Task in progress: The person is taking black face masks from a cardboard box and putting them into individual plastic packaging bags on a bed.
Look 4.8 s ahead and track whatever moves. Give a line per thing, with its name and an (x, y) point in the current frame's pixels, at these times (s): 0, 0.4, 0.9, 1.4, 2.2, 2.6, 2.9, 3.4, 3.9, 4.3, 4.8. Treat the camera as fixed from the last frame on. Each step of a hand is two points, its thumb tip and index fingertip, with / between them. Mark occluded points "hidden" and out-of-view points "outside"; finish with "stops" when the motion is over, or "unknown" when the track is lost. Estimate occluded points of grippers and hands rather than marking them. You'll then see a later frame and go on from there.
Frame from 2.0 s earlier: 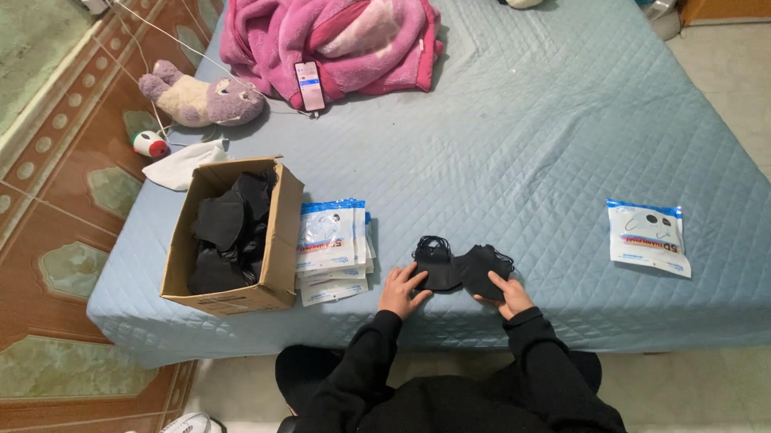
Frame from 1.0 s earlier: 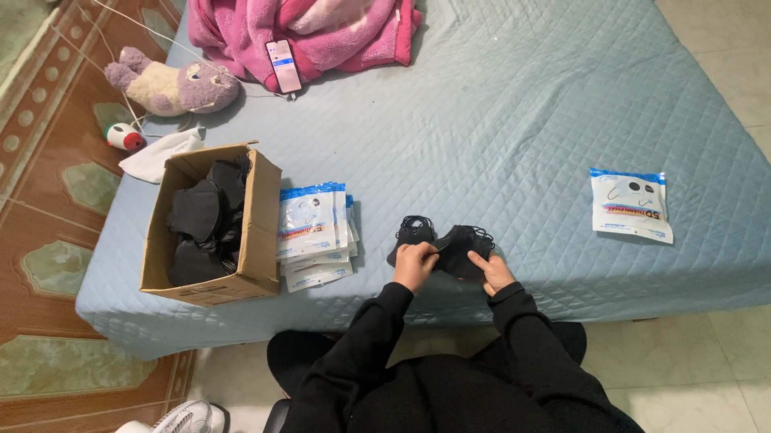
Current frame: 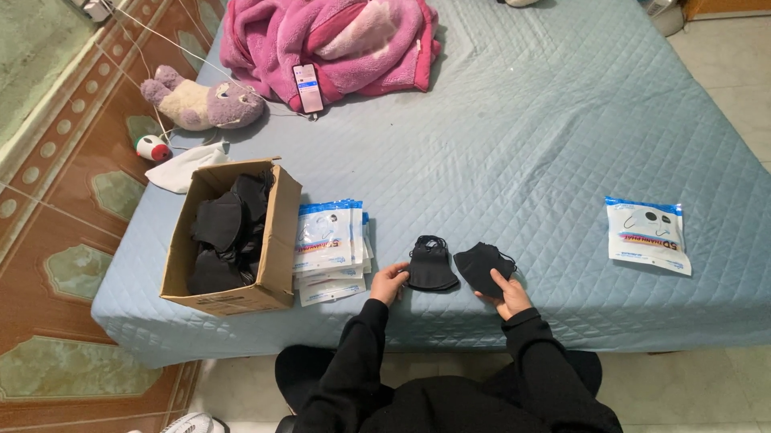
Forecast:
left hand: (407, 274)/(407, 263) (403, 269)/(398, 259) (453, 271)/(444, 247) (456, 273)/(453, 258) (405, 270)/(404, 265) (405, 274)/(404, 266) (408, 275)/(406, 267) (444, 274)/(436, 247) (437, 264)/(433, 244) (452, 272)/(444, 254) (453, 270)/(452, 260)
right hand: (494, 267)/(485, 270) (490, 268)/(482, 271) (484, 273)/(481, 271) (482, 272)/(479, 268) (496, 269)/(489, 269) (495, 272)/(487, 272) (495, 272)/(487, 273) (494, 271)/(486, 271) (492, 271)/(484, 275) (484, 274)/(481, 271) (474, 281)/(474, 271)

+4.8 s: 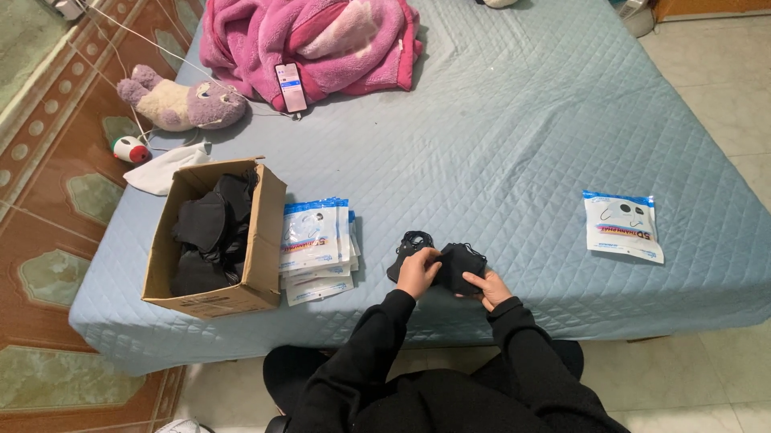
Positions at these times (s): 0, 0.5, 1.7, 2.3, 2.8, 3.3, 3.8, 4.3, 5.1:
bunch of black face masks: (461, 268) (471, 263) (466, 262) (464, 264) (464, 265) (464, 266) (464, 267) (474, 258) (470, 261)
black face mask: (448, 262) (432, 243) (418, 262) (409, 256) (409, 256) (409, 256) (409, 256) hidden hidden
black face mask: hidden hidden hidden hidden hidden hidden (447, 261) (421, 242) (414, 256)
left hand: (441, 264)/(440, 254) (407, 247)/(408, 239) (396, 270)/(395, 262) (432, 263)/(427, 243) (438, 268)/(429, 247) (436, 265)/(434, 251) (435, 268)/(432, 264) (400, 252)/(397, 245) (396, 270)/(390, 258)
right hand: (462, 274)/(461, 265) (475, 264)/(471, 264) (478, 264)/(472, 264) (473, 267)/(469, 264) (471, 269)/(470, 262) (469, 270)/(468, 265) (472, 269)/(468, 266) (483, 264)/(480, 265) (480, 265)/(475, 266)

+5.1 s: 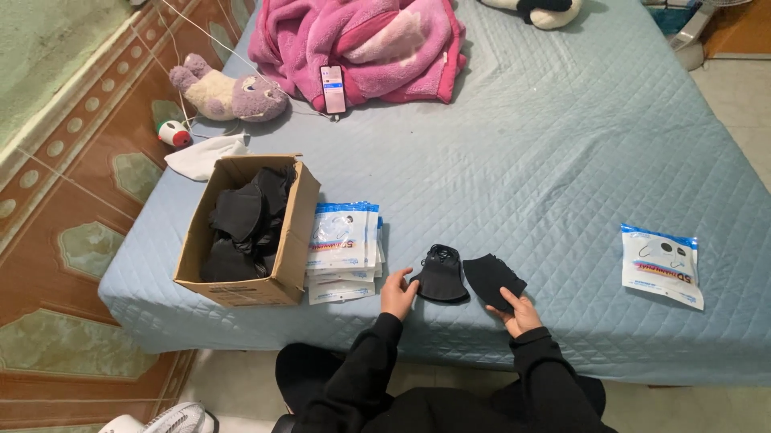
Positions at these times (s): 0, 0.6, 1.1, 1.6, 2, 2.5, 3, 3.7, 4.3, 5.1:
bunch of black face masks: (493, 281) (465, 292) stops
left hand: (416, 282)/(411, 269) (438, 307)/(435, 271) stops
right hand: (503, 287)/(497, 287) (479, 299)/(472, 294) stops

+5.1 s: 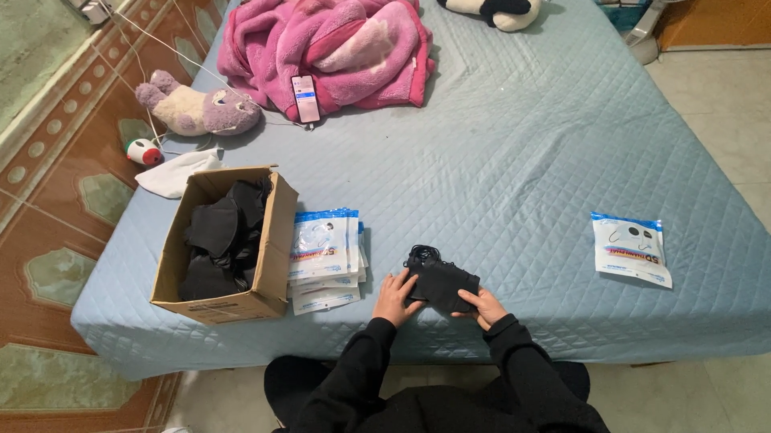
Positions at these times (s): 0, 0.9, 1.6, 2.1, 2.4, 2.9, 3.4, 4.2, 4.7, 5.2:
bunch of black face masks: (447, 287) (454, 284) (455, 287) (457, 285) (482, 269) (477, 273) (477, 275) (457, 288) stops
black face mask: hidden hidden (442, 284) (440, 279) (426, 261) (424, 274) stops
left hand: (422, 303)/(418, 273) (426, 285)/(416, 262) (427, 285)/(426, 282) (418, 278)/(420, 273) (399, 268)/(399, 263) (398, 281)/(399, 272) (400, 284)/(396, 270) (425, 302)/(420, 274) stops
right hand: (458, 290)/(457, 285) (463, 290)/(461, 284) (457, 291)/(456, 285) (461, 285)/(458, 281) (489, 272)/(484, 271) (482, 277)/(478, 272) (483, 277)/(478, 276) (462, 287)/(457, 291) stops

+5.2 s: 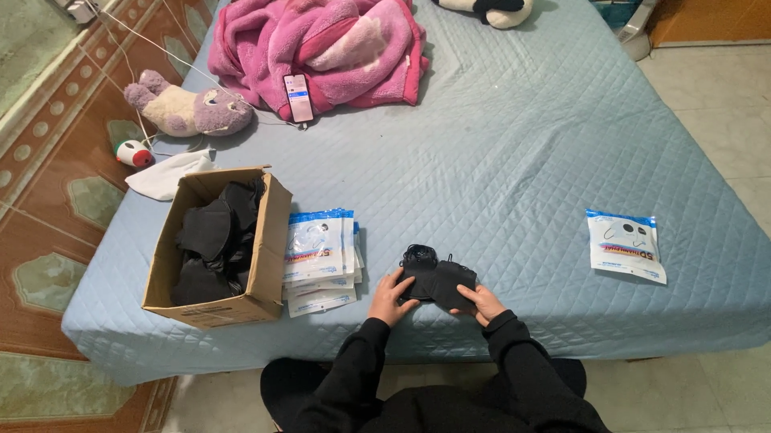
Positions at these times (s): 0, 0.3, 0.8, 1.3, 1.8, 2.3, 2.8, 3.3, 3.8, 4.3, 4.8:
bunch of black face masks: (453, 286) (458, 279) (454, 282) (452, 280) (467, 272) (466, 270) (456, 277) (447, 282) (442, 283) (454, 274) (455, 275)
black face mask: hidden hidden hidden (441, 275) (431, 265) (420, 271) stops
left hand: (418, 301)/(415, 275) (422, 300)/(414, 273) (430, 282)/(422, 261) (431, 284)/(427, 278) (407, 265)/(408, 260) (394, 276)/(395, 269) (397, 278)/(391, 263) (415, 295)/(405, 266) (414, 297)/(407, 269) (414, 296)/(407, 268) (405, 281)/(395, 259)
right hand: (457, 284)/(453, 289) (472, 273)/(458, 280) (465, 278)/(456, 286) (459, 277)/(454, 278) (471, 267)/(463, 270) (478, 271)/(469, 275) (465, 275)/(455, 280) (456, 279)/(450, 283) (452, 279)/(446, 282) (468, 271)/(456, 271) (467, 275)/(457, 271)

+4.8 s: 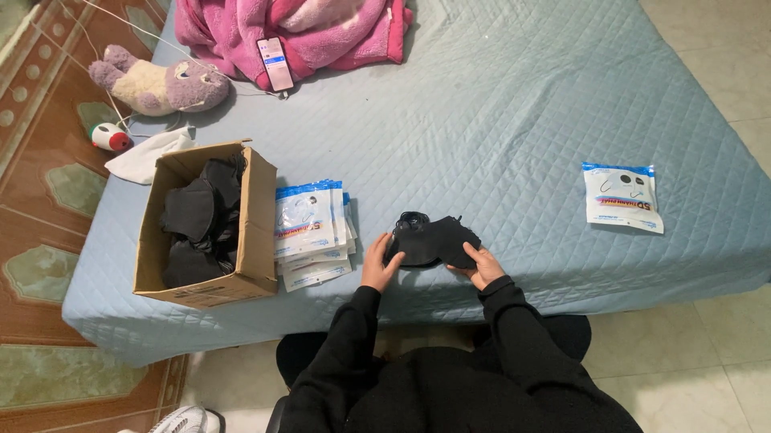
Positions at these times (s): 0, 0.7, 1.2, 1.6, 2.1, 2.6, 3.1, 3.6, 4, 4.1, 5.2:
bunch of black face masks: (454, 243) (447, 248) (466, 236) (469, 236) (459, 243) (444, 256) (455, 246) (463, 245) (458, 249) (458, 248) (474, 240)
black face mask: hidden (430, 243) (416, 222) (415, 242) (414, 243) (414, 243) (414, 243) (414, 243) (414, 243) (414, 243) hidden
left hand: (403, 253)/(391, 231) (420, 247)/(418, 243) (391, 224)/(392, 217) (391, 245)/(391, 239) (420, 265)/(411, 236) (420, 266)/(414, 242) (419, 266)/(416, 242) (417, 252)/(407, 231) (441, 254)/(430, 233) (440, 255)/(432, 236) (393, 247)/(393, 240)
right hand: (466, 243)/(455, 239) (460, 246)/(453, 243) (472, 235)/(465, 232) (480, 236)/(473, 233) (473, 235)/(463, 231) (458, 246)/(451, 249) (469, 239)/(461, 235) (479, 243)/(466, 240) (472, 247)/(463, 244) (470, 247)/(463, 243) (486, 240)/(476, 241)

